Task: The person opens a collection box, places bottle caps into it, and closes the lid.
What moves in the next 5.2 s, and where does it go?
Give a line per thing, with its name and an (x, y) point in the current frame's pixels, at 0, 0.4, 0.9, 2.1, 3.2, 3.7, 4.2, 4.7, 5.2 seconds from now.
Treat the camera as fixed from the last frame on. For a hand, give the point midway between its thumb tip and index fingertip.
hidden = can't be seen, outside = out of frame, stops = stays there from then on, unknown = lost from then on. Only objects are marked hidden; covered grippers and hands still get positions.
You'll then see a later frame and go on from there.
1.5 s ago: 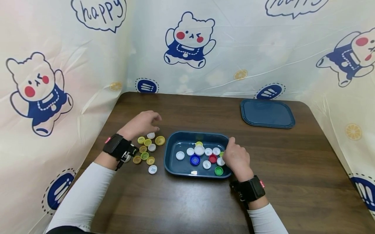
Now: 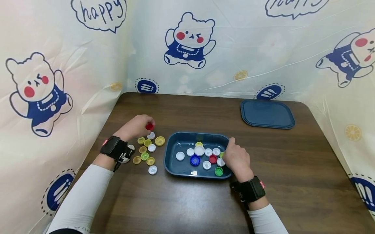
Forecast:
red bottle cap: (150, 126) (169, 137) (181, 143) stops
white bottle cap: (151, 135) (151, 135) (151, 135) hidden (153, 135) (152, 130) (174, 140) (187, 160) (187, 167)
left hand: (146, 130) (167, 141) (177, 148) (160, 130) (149, 136) (149, 132) (171, 143) (184, 162) (186, 166)

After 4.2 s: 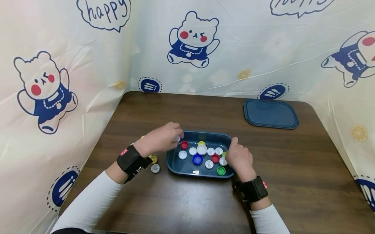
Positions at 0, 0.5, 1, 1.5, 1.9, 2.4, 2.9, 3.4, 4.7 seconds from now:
white bottle cap: (177, 138) (190, 159) (190, 166) stops
large gold bottle cap: (162, 139) (162, 139) (162, 139) (162, 139) (163, 139) (164, 139) (166, 139) (167, 134) (180, 163)
left hand: (174, 142) (187, 161) (189, 164) (183, 153) (166, 137) (161, 140) (161, 141) (164, 138) (180, 161)

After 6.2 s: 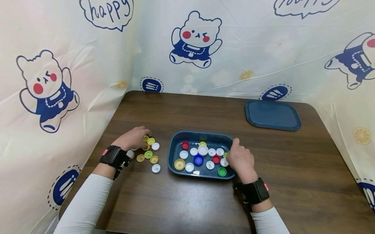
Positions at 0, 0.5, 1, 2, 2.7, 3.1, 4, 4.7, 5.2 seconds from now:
yellow bottle cap: (145, 138) (145, 138) (145, 137) (194, 159) (202, 167) stops
left hand: (143, 142) (141, 141) (141, 139) (191, 162) (201, 168) (196, 163) (146, 141) stops

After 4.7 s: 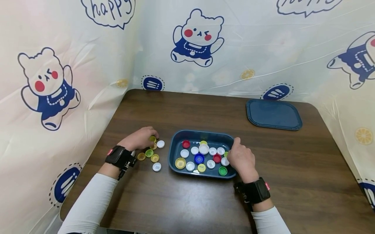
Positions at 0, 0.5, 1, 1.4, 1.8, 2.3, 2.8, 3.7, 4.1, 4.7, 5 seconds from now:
yellow bottle cap: (153, 139) (152, 137) (170, 138) (183, 150) (187, 154) (190, 158) stops
white bottle cap: (161, 144) (162, 143) (162, 143) (162, 143) (162, 143) (162, 143) (162, 143) (162, 143) (164, 138) (195, 151) (198, 156)
left hand: (150, 142) (150, 139) (169, 143) (181, 154) (185, 158) (186, 156) (164, 143) (160, 145) (162, 142) (193, 156) (196, 160)

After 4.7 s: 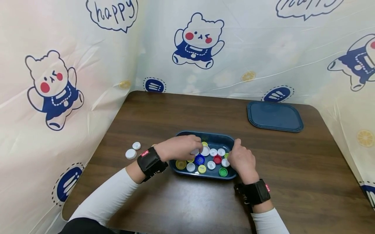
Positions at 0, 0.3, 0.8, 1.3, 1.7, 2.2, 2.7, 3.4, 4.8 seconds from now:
white bottle cap: (195, 152) (198, 157) stops
small gold bottle cap: (155, 147) (155, 147) (155, 147) (155, 147) (155, 147) (155, 147) (156, 147) (167, 140) (182, 149)
left hand: (193, 156) (197, 161) (198, 161) (191, 155) (170, 141) (153, 139) (154, 150) (165, 146) (155, 138)

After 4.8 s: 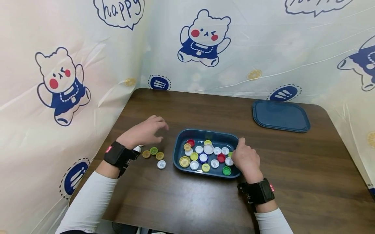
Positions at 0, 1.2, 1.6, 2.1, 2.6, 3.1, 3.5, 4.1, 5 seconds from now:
small white bottle cap: hidden (142, 142) (143, 138) (180, 139) (194, 147) (199, 146) stops
large white bottle cap: (137, 150) (137, 150) (137, 150) (137, 150) (137, 150) (137, 150) (137, 150) (137, 151) (171, 137)
left hand: (159, 135) (141, 142) (142, 140) (178, 143) (193, 148) (178, 139) (151, 137) (136, 152) (169, 142)

